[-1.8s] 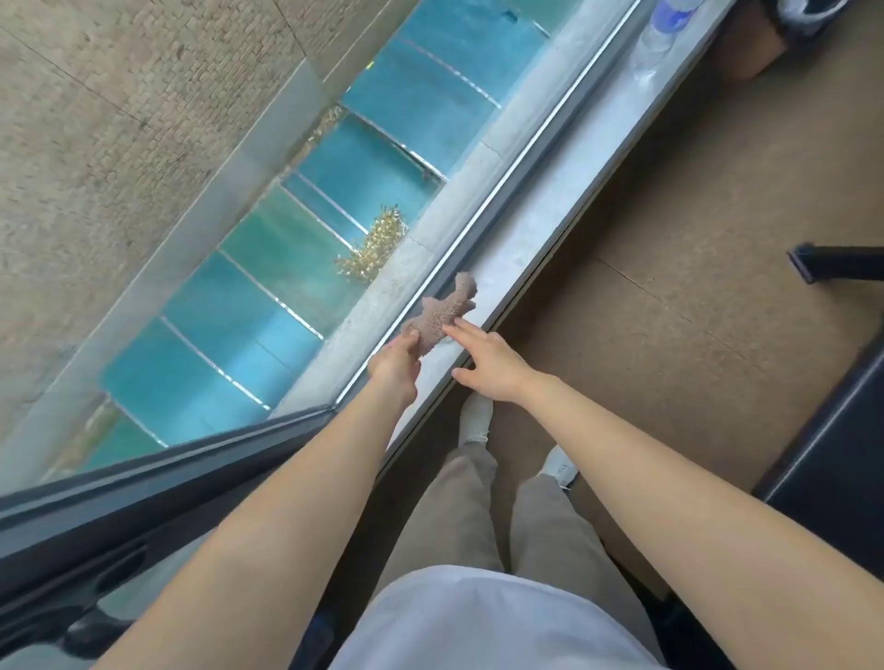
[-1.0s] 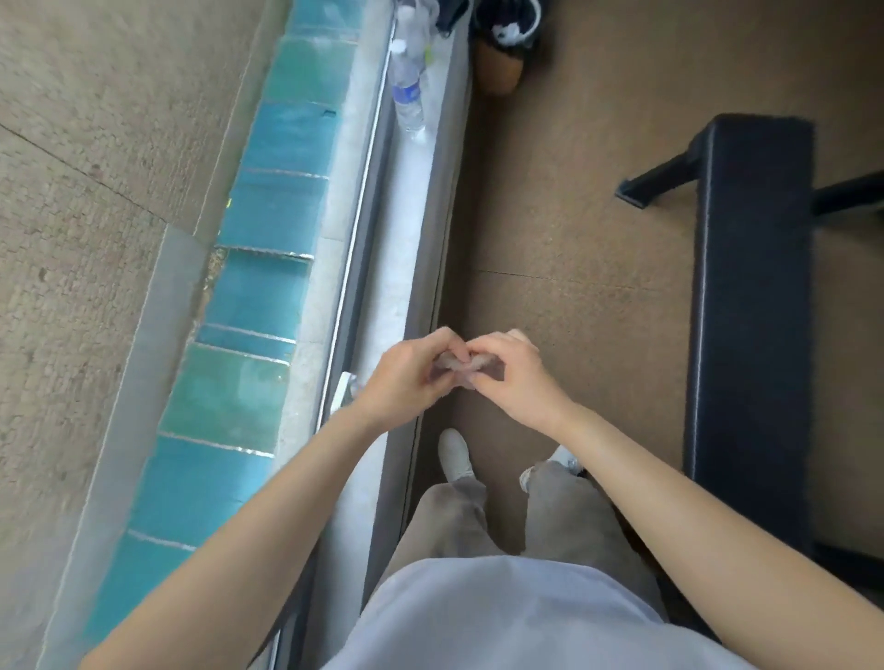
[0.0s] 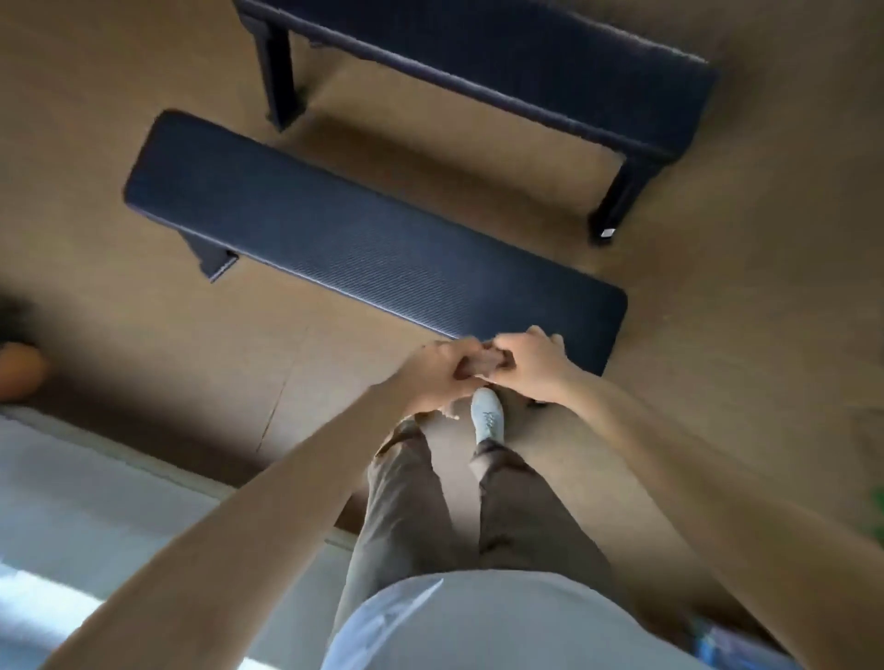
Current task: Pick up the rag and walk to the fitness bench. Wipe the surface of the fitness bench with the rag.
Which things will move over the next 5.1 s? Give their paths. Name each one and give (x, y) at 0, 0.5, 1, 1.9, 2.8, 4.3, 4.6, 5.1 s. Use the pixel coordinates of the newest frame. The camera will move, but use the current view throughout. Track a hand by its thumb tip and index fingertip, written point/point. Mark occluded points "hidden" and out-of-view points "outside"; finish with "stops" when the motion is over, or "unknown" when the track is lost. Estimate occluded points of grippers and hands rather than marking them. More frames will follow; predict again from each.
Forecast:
small pale pink rag: (482, 361) (525, 288) (526, 306) (578, 293) (534, 289) (448, 254) (430, 294) (427, 244)
left hand: (475, 384)/(475, 365) (496, 261)/(501, 265) (503, 311)/(507, 307) (583, 306)/(586, 277) (532, 299)/(534, 268) (442, 257)/(432, 228) (420, 315)/(402, 285) (414, 249)/(414, 222)
right hand: (480, 371)/(495, 363) (562, 300)/(566, 297) (541, 352)/(537, 341) (587, 313)/(603, 294) (539, 301)/(553, 277) (445, 270)/(458, 243) (434, 326)/(443, 288) (416, 255)/(438, 233)

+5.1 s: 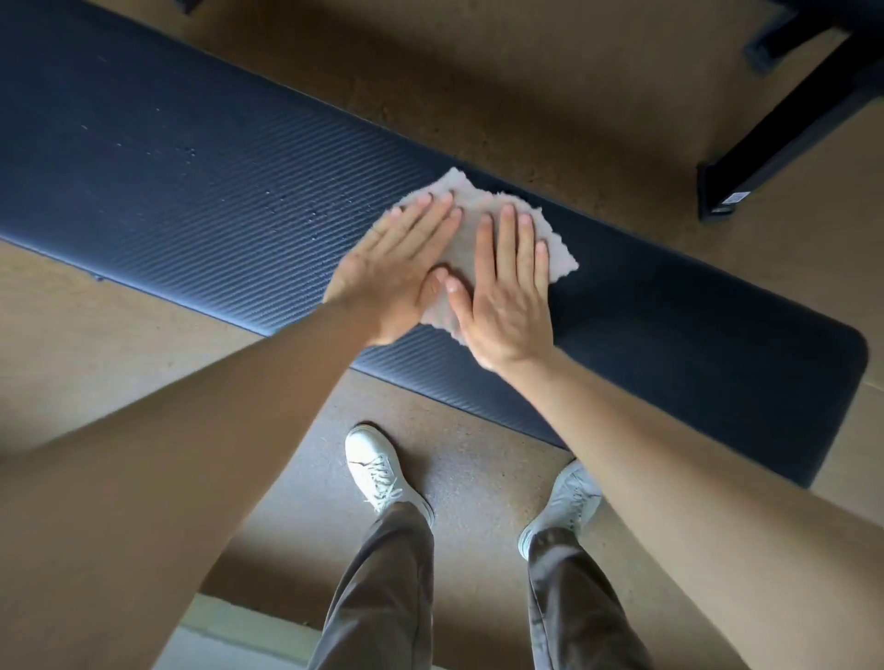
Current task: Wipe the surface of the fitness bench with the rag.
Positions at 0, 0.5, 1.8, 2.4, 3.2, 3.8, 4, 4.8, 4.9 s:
small pale pink rag: (472, 249) (417, 229) (304, 229) (252, 197) (175, 260) (88, 64) (73, 55) (8, 101) outside
left hand: (446, 262)/(445, 198) (398, 250)/(369, 189) (290, 266)/(247, 209) (235, 220)/(199, 161) (150, 311)/(114, 253) (71, 66)/(44, 1) (62, 60)/outside outside outside
right hand: (450, 274)/(492, 220) (413, 274)/(438, 207) (307, 278)/(313, 212) (256, 233)/(269, 171) (189, 308)/(173, 246) (101, 72)/(101, 10) (95, 71)/(96, 11) (19, 138)/(20, 80) outside/(1, 5)

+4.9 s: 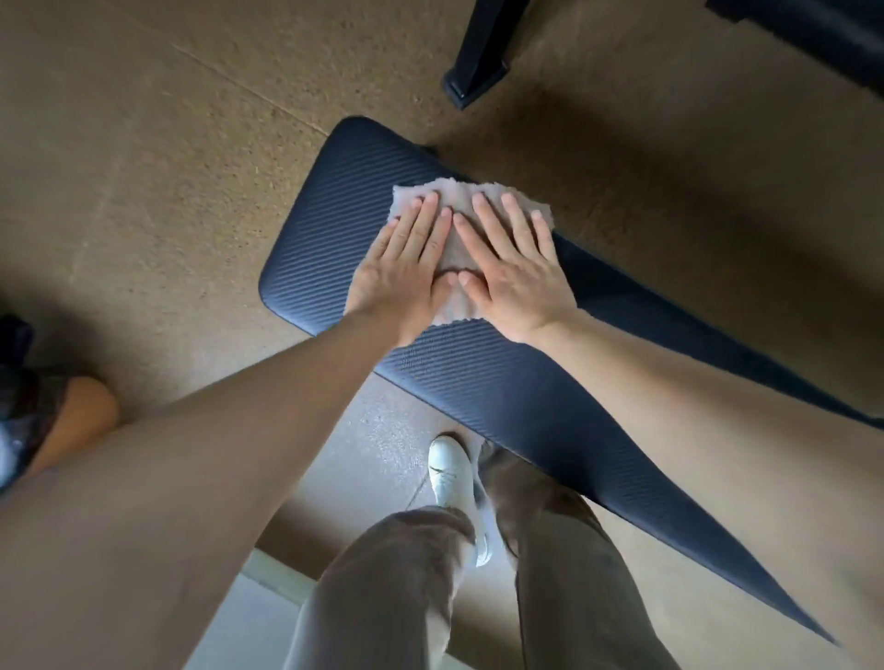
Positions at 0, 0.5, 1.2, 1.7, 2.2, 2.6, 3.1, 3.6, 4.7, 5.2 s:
small pale pink rag: (461, 246) (430, 278) (372, 188) (322, 216) (287, 255) (334, 206) (421, 192) (563, 266) (778, 403) outside
left hand: (455, 265)/(435, 204) (420, 306)/(396, 250) (363, 200)/(348, 135) (293, 263)/(287, 241) (263, 306)/(263, 280) (316, 188)/(329, 188) (411, 155)/(425, 139) (569, 240)/(542, 244) (795, 383)/(766, 370) outside
right hand: (462, 273)/(467, 217) (430, 310)/(435, 254) (378, 208)/(391, 154) (303, 245)/(302, 190) (272, 302)/(271, 254) (310, 168)/(338, 147) (423, 172)/(450, 176) (584, 248)/(590, 267) (815, 394)/(806, 398) outside

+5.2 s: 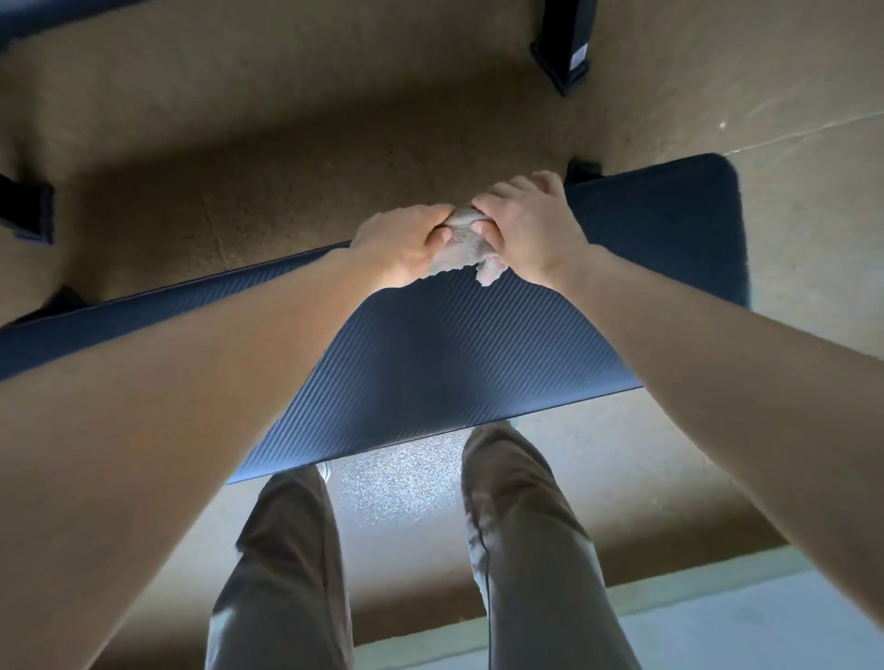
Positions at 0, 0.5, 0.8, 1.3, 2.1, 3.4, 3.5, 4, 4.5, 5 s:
small pale pink rag: (464, 243) (659, 200) (722, 232) (732, 329) (701, 337) (487, 402) (450, 413) (336, 439) (267, 452) (48, 516)
left hand: (450, 223)/(450, 219) (656, 185)/(654, 153) (718, 220)/(737, 183) (749, 373)/(728, 354) (735, 390)/(710, 402) (436, 425)/(439, 437) (396, 434)/(401, 445) (284, 452)/(309, 466) (233, 469)/(265, 469) (43, 517)/(47, 520)
right hand: (482, 221)/(482, 213) (698, 184)/(690, 155) (770, 220)/(748, 236) (754, 383)/(748, 373) (744, 336)/(746, 345) (463, 418)/(466, 412) (429, 429)/(432, 420) (347, 445)/(357, 443) (262, 467)/(283, 464) (52, 534)/(73, 541)

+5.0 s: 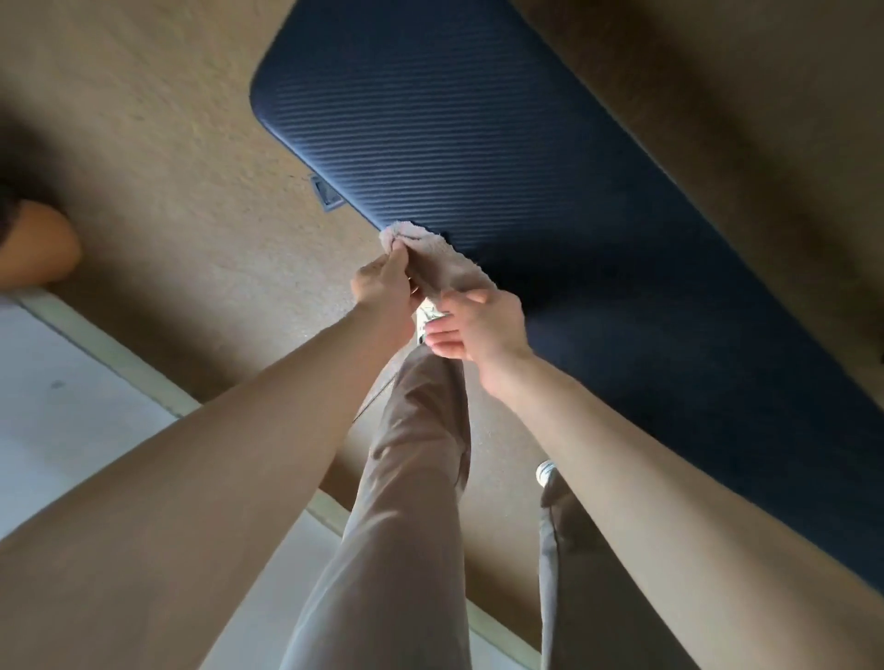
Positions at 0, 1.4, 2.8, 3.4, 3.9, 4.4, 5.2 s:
small pale pink rag: (434, 265) (331, 12) (577, 215) (357, 18) (370, 126) (541, 306) (719, 446)
left hand: (407, 249)/(417, 260) outside (564, 242)/(599, 179) (333, 52)/outside (373, 163)/(333, 89) (538, 343)/(519, 275) (698, 474)/(727, 421)
right hand: (444, 293)/(437, 309) outside (559, 289)/(577, 254) (352, 81)/outside (389, 210)/(399, 141) (538, 375)/(562, 327) (695, 496)/(723, 469)

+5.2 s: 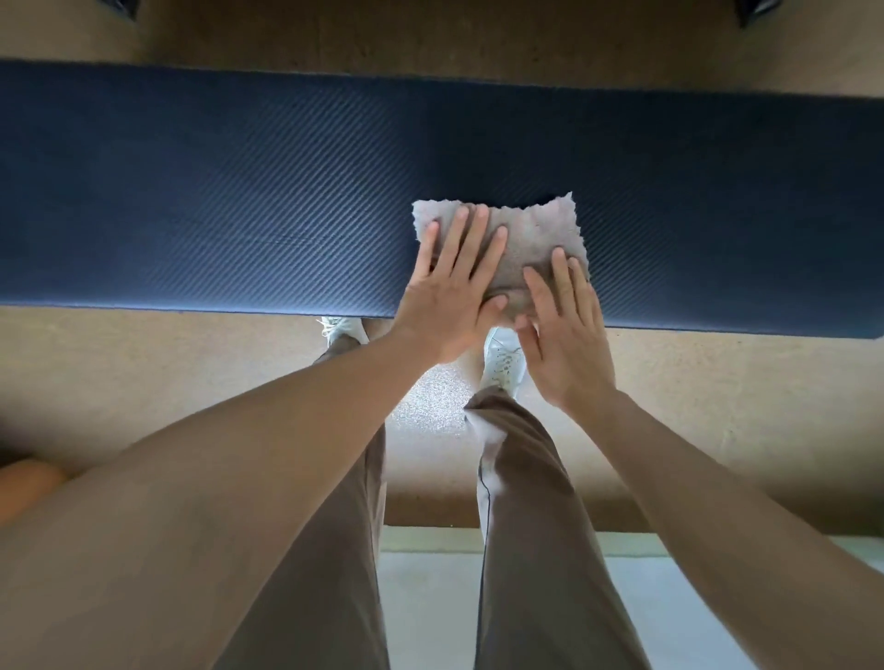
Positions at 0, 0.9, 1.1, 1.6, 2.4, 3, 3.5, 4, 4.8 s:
small pale pink rag: (507, 251) (151, 118) (137, 117) (322, 123) (697, 174) (793, 229) (659, 272) (790, 276) outside
left hand: (508, 291)/(492, 224) (155, 136)/(104, 60) (155, 126)/(106, 55) (341, 142)/(315, 67) (690, 219)/(710, 144) (759, 275)/(802, 201) (644, 324)/(652, 263) (793, 322)/(804, 260) outside
right hand: (523, 312)/(539, 268) (172, 141)/(172, 66) (160, 136)/(151, 65) (351, 153)/(358, 80) (711, 213)/(748, 152) (789, 272)/(840, 223) (649, 328)/(678, 267) (785, 323)/(831, 274) outside

